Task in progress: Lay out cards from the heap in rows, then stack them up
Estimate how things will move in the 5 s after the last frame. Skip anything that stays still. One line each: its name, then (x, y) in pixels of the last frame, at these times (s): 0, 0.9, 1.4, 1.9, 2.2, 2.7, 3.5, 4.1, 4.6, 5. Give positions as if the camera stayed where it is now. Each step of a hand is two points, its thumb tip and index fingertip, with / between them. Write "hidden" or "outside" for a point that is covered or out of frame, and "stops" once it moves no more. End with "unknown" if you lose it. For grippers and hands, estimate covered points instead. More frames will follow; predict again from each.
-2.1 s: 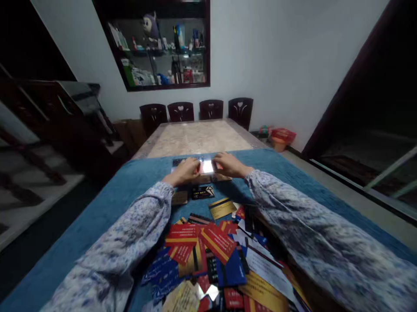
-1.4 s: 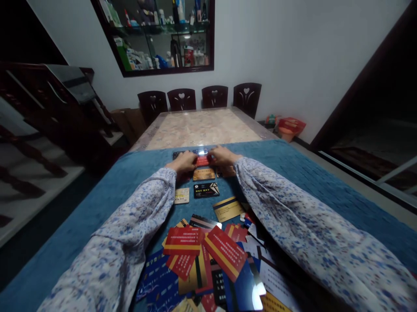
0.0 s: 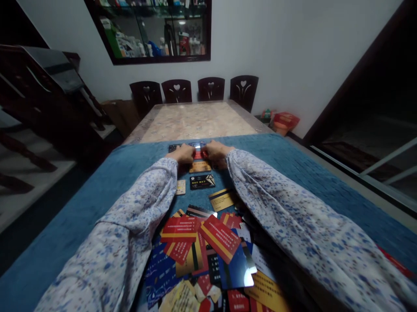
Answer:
gold card with black stripe: (223, 199) (223, 199) (223, 199) (223, 199) (222, 199) (221, 199) (219, 189) (221, 187) (224, 184) (226, 185)
left hand: (188, 162)/(193, 159) (192, 163)/(197, 156) (204, 180)/(210, 171) (220, 204)/(217, 197) (222, 206)/(215, 200) (219, 201)/(213, 203) (204, 191)/(213, 191) (207, 188)/(212, 190) (211, 190)/(215, 193) (210, 187)/(216, 184)
right hand: (208, 157)/(203, 155) (218, 160)/(214, 156) (230, 177)/(224, 169) (228, 197)/(221, 187) (228, 202)/(223, 194) (225, 199)/(223, 197) (233, 188)/(223, 185) (233, 190)/(229, 188) (233, 181)/(229, 180) (229, 180)/(221, 177)

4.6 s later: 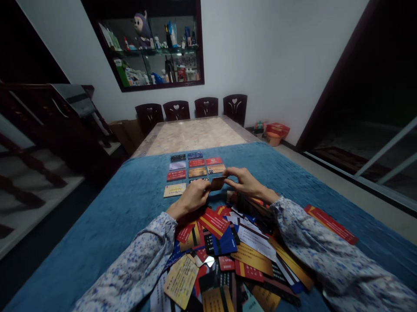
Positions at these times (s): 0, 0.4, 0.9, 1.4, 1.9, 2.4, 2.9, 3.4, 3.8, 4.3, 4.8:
gold card with black stripe: (217, 183) (218, 182) (216, 188) (213, 192) (212, 191) (212, 189) (206, 180) (197, 171) stops
left hand: (208, 190)/(211, 193) (207, 186)/(211, 184) (207, 191)/(210, 190) (201, 195)/(208, 190) (203, 195)/(207, 188) (204, 197)/(208, 185) (200, 188)/(202, 176) (191, 177)/(192, 171) (192, 178)/(192, 172) stops
right hand: (224, 180)/(222, 180) (221, 180)/(215, 178) (219, 186)/(215, 187) (222, 189)/(216, 187) (224, 194)/(214, 183) (223, 194)/(214, 182) (218, 188)/(211, 176) (206, 175)/(205, 171) stops

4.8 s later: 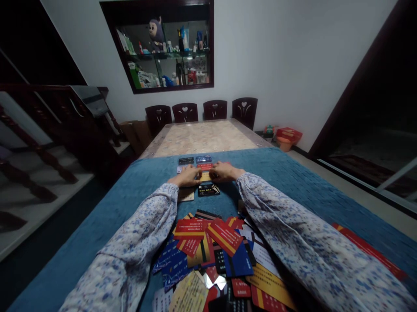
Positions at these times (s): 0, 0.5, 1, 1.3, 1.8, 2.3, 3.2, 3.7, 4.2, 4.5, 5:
red card with gold stripe: (190, 229) (190, 229) (190, 229) (190, 229) (190, 229) (194, 228) (192, 227) (191, 223) (191, 221) (192, 216) (191, 210)
left hand: (199, 182)/(200, 179) (199, 183)/(199, 180) (195, 192)/(200, 186) (189, 213)/(195, 204) (184, 238)/(189, 228) (189, 241)/(195, 230) (186, 230)/(190, 238) (183, 228)/(189, 234) (181, 225)/(193, 220) (180, 222)/(192, 208) (178, 216)/(188, 203)
right hand: (215, 181)/(211, 176) (212, 179)/(211, 175) (211, 190)/(210, 185) (206, 211)/(205, 202) (195, 243)/(198, 224) (201, 238)/(204, 230) (204, 223)/(205, 225) (206, 223)/(201, 220) (201, 220)/(194, 211) (199, 221)/(195, 206) (195, 217)/(195, 200)

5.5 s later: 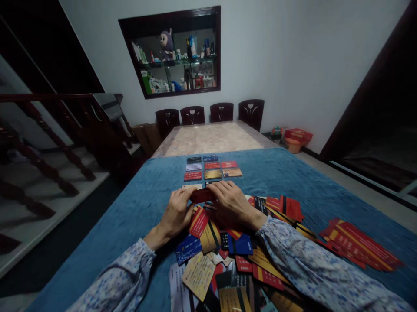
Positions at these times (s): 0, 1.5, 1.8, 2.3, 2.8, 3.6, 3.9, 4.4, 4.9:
red card with gold stripe: (202, 195) (211, 163) stops
left hand: (190, 203)/(197, 190) (206, 169)/(207, 164) (207, 170)/(209, 166) (207, 170)/(208, 168) (207, 170)/(207, 169) (207, 168)/(208, 168) (208, 167)/(209, 165) (221, 179)/(224, 175) (259, 217)/(264, 212)
right hand: (206, 201)/(206, 188) (219, 167)/(217, 164) (220, 169)/(217, 165) (220, 169)/(218, 166) (219, 169)/(218, 167) (218, 166)/(216, 163) (225, 164)/(222, 161) (240, 174)/(237, 174) (254, 193)/(254, 194)

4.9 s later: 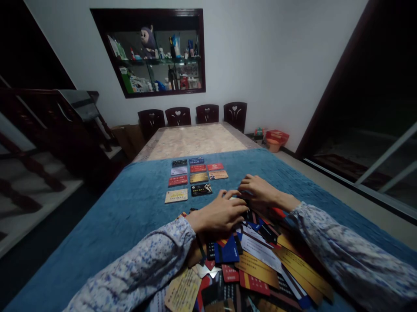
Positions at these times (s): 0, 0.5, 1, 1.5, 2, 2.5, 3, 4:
black card with light lettering: hidden hidden (238, 210) (233, 207) (229, 207) (225, 203) (225, 197) (226, 196)
left hand: (245, 220)/(250, 214) (244, 225)/(248, 220) (237, 224)/(233, 217) (234, 217)/(229, 214) (223, 213)/(220, 215) (214, 203)/(213, 211) (212, 200)/(221, 197) (216, 203)/(219, 195)
right hand: (240, 195)/(240, 196) (241, 203)/(237, 205) (244, 215)/(235, 203) (238, 211)/(232, 203) (233, 211)/(229, 205) (236, 199)/(229, 199) (237, 199)/(228, 193) (235, 200)/(226, 190)

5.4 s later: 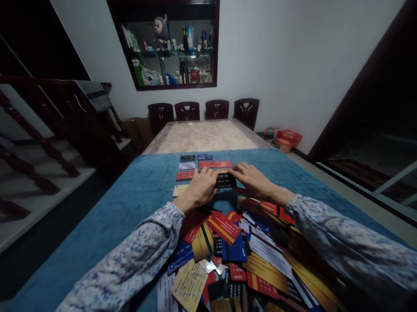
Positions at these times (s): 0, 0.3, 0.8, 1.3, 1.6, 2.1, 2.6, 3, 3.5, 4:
black card with light lettering: (225, 179) (209, 170) (192, 157) stops
left hand: (216, 189)/(218, 177) (201, 179)/(204, 169) (187, 166)/(190, 160) (183, 161)/(186, 157) (182, 162)/(186, 159) (182, 163)/(185, 161) (182, 164)/(187, 161) (181, 162)/(187, 157) (187, 159)/(191, 156) (211, 179)/(217, 174)
right hand: (234, 186)/(226, 174) (219, 177)/(214, 168) (202, 164)/(199, 158) (197, 159)/(195, 155) (196, 160)/(194, 156) (195, 162)/(194, 158) (195, 162)/(193, 158) (194, 161)/(191, 155) (203, 157)/(201, 156) (223, 168)/(223, 171)

